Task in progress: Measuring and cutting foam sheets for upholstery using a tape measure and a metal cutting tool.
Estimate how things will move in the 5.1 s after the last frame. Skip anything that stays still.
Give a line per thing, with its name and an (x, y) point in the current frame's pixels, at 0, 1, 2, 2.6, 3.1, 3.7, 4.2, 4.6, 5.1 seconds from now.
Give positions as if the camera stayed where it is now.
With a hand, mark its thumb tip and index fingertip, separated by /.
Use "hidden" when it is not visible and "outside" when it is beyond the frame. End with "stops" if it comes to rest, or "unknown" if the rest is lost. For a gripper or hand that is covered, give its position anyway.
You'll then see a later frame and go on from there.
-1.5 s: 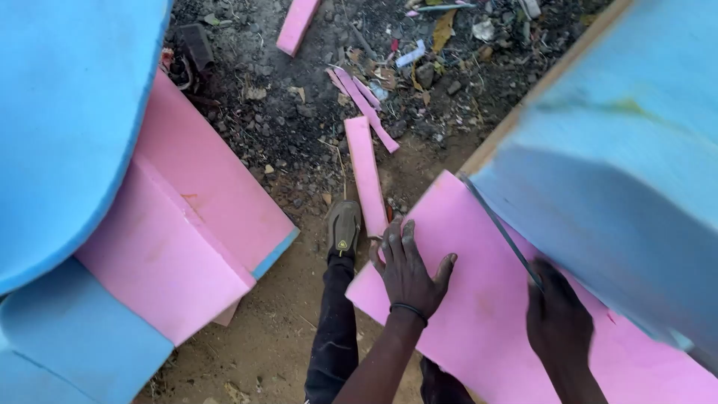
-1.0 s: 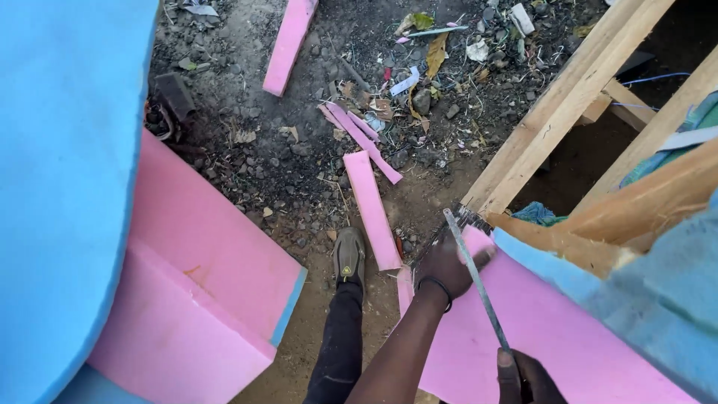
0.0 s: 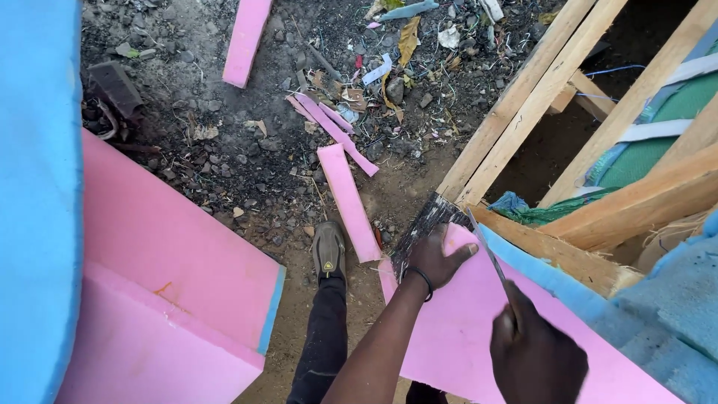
metal cutting blade: (494, 264) (482, 252) (480, 268) (467, 278) (462, 299) (450, 295) (444, 316) (439, 353) (434, 327)
wide pink foam strip: hidden hidden hidden hidden (447, 246) (434, 276) (434, 277) (434, 277) (428, 281)
left hand: (476, 247)/(452, 235) (473, 243)/(449, 236) (475, 240)/(445, 231) (475, 239)/(446, 233) (469, 235)/(441, 233) (438, 296)/(417, 283) (437, 291)/(411, 286) (435, 290)/(410, 288) (420, 320)/(399, 304)
right hand: (510, 314)/(508, 283) (503, 295)/(497, 275) (490, 286)/(485, 273) (470, 287)/(465, 276) (466, 314)/(460, 294) (457, 298)/(452, 289) (452, 333)/(448, 319) (447, 401)/(447, 373) (447, 332)/(443, 324)

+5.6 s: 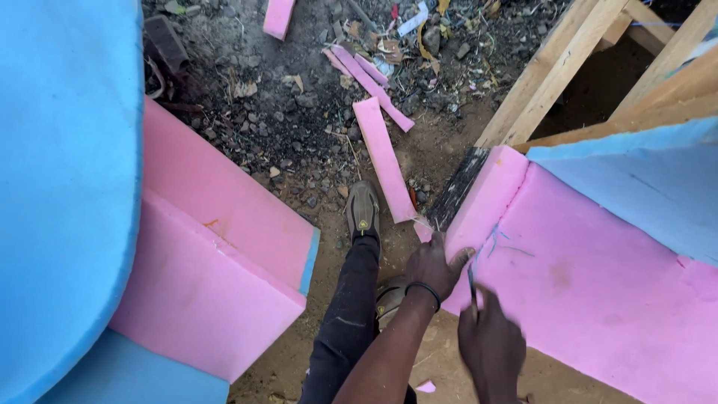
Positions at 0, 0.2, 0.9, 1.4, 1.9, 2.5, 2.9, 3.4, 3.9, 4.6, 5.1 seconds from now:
metal cutting blade: (472, 286) (460, 309) (451, 310) (446, 287) (436, 304) (450, 266) (453, 254) (436, 268) (413, 285) (409, 287) (407, 288)
wide pink foam strip: (479, 213) (480, 210) (480, 209) (475, 205) (397, 159) (339, 100) stops
left hand: (471, 249)/(443, 242) (472, 245)/(444, 239) (473, 248)/(444, 243) (466, 245)/(439, 239) (405, 199)/(386, 182) (440, 265)/(445, 251) (445, 259)/(442, 257) (439, 254)/(439, 256) (433, 248)/(435, 247) (416, 239)/(420, 237) (424, 252)/(421, 232)
right hand: (472, 307)/(476, 287) (451, 350)/(461, 326) (437, 342)/(455, 318) (421, 325)/(426, 310) (400, 371)/(401, 359) (416, 323)/(409, 329) (419, 306)/(417, 308) (401, 320)/(396, 328) (391, 312)/(385, 321) (394, 285)/(390, 293) (398, 298)/(395, 307)

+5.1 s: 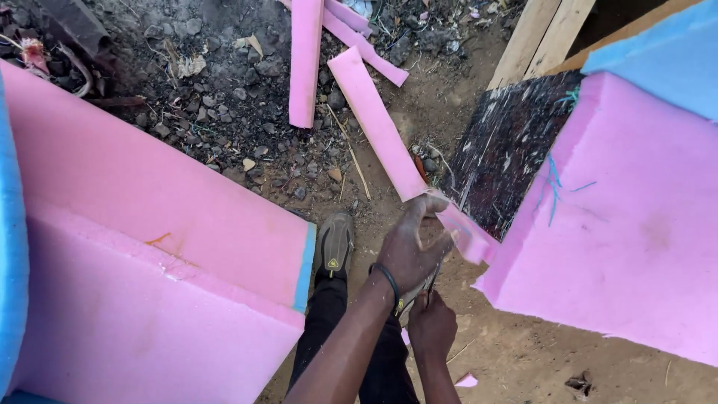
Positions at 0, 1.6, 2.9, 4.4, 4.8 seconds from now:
metal cutting blade: (433, 281) (422, 260) (423, 220) (661, 185) (627, 115)
narrow pink foam strip: (460, 228) (425, 222) (395, 160) (252, 124) (252, 124)
left hand: (455, 234)/(445, 208) (423, 194)/(423, 195) (387, 154)/(389, 150) (543, 75)/(559, 81) (574, 59)/(568, 57)
right hand: (424, 295)/(422, 307) (401, 277)/(403, 287) (397, 254)/(395, 270) outside/(710, 329) (611, 267)/(630, 217)

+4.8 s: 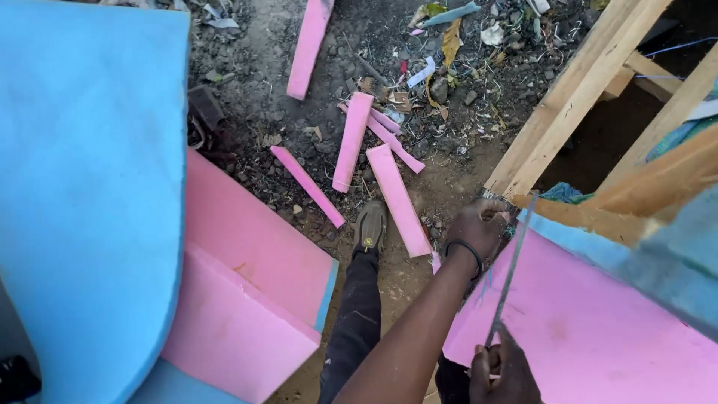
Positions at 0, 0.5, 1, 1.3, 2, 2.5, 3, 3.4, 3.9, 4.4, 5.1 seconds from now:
metal cutting blade: (512, 269) (549, 242) (559, 237) (553, 229) (528, 265) (522, 268) (550, 230) (531, 257) (530, 254) (529, 245) (540, 215)
small blue foam strip: hidden hidden hidden hidden hidden hidden hidden hidden hidden (538, 209) (521, 213)
left hand: (506, 219)/(506, 214) (537, 224)/(548, 219) (547, 228)/(554, 223) (547, 227)/(546, 225) (545, 223)/(544, 223) (534, 212)/(529, 214) (542, 226)/(542, 224) (543, 226)/(535, 230) (540, 222)/(531, 229) (533, 217)/(530, 223) (510, 207)/(512, 210)
right hand: (485, 350)/(502, 325) (501, 329)/(518, 306) (515, 289)/(538, 276) (499, 308)/(521, 294) (476, 325)/(488, 323) (474, 326)/(480, 331) (493, 298)/(503, 299) (479, 318)/(483, 324) (478, 314)/(483, 321) (482, 306)/(488, 316) (497, 279)/(502, 286)

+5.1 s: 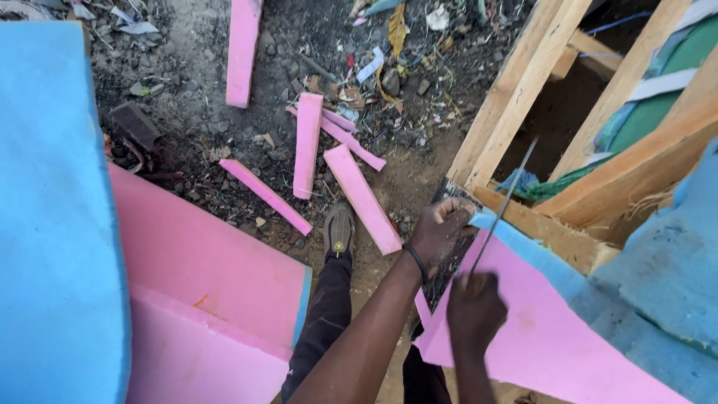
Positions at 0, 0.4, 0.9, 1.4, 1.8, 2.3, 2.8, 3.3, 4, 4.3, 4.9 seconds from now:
metal cutting blade: (503, 206) (510, 187) (500, 201) (497, 234) (493, 232) (495, 204) (496, 197) (431, 299) (432, 281) (431, 260) (429, 263)
small blue foam strip: (482, 220) (481, 208) (473, 204) (426, 203) (478, 219) (476, 213) (468, 209) (397, 185) (269, 114) stops
left hand: (473, 206)/(475, 206) (464, 200)/(465, 199) (452, 193)/(453, 192) (428, 188)/(430, 186) (485, 224)/(487, 222) (481, 218)/(483, 216) (485, 212)/(478, 213) (417, 186)/(401, 183) (440, 307)/(429, 313) (424, 305)/(432, 316) (424, 298)/(427, 302)
right hand: (467, 275)/(473, 282) (472, 262)/(480, 265) (473, 270)/(485, 264) (480, 310)/(485, 304) (469, 299)/(478, 299) (469, 271)/(473, 274) (470, 263)/(477, 266) (429, 367)/(433, 372) (468, 316)/(486, 315) (471, 301)/(489, 305) (469, 295)/(487, 301)

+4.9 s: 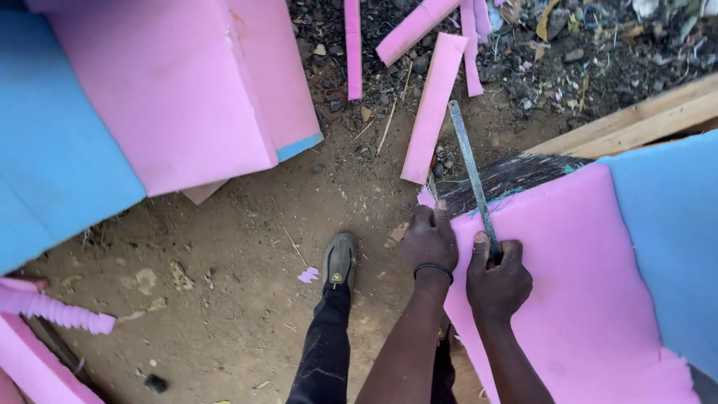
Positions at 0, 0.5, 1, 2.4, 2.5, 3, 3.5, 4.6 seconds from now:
metal cutting blade: (473, 177) (486, 171) (474, 176) (442, 234) (444, 239) (459, 269) (468, 301) (483, 346)
left hand: (440, 206)/(432, 217) (455, 272)/(427, 279) (454, 278)/(436, 276) (429, 239)/(431, 244) (431, 237)/(432, 243) (446, 280)/(446, 279) (451, 292)/(454, 295) (472, 341)/(471, 340)
right hand: (485, 235)/(496, 254) (493, 240)/(495, 265) (506, 249)/(500, 266) (448, 217)/(453, 217) (445, 229)/(447, 231) (462, 266)/(468, 265) (484, 302)/(488, 299) (500, 352)/(504, 349)

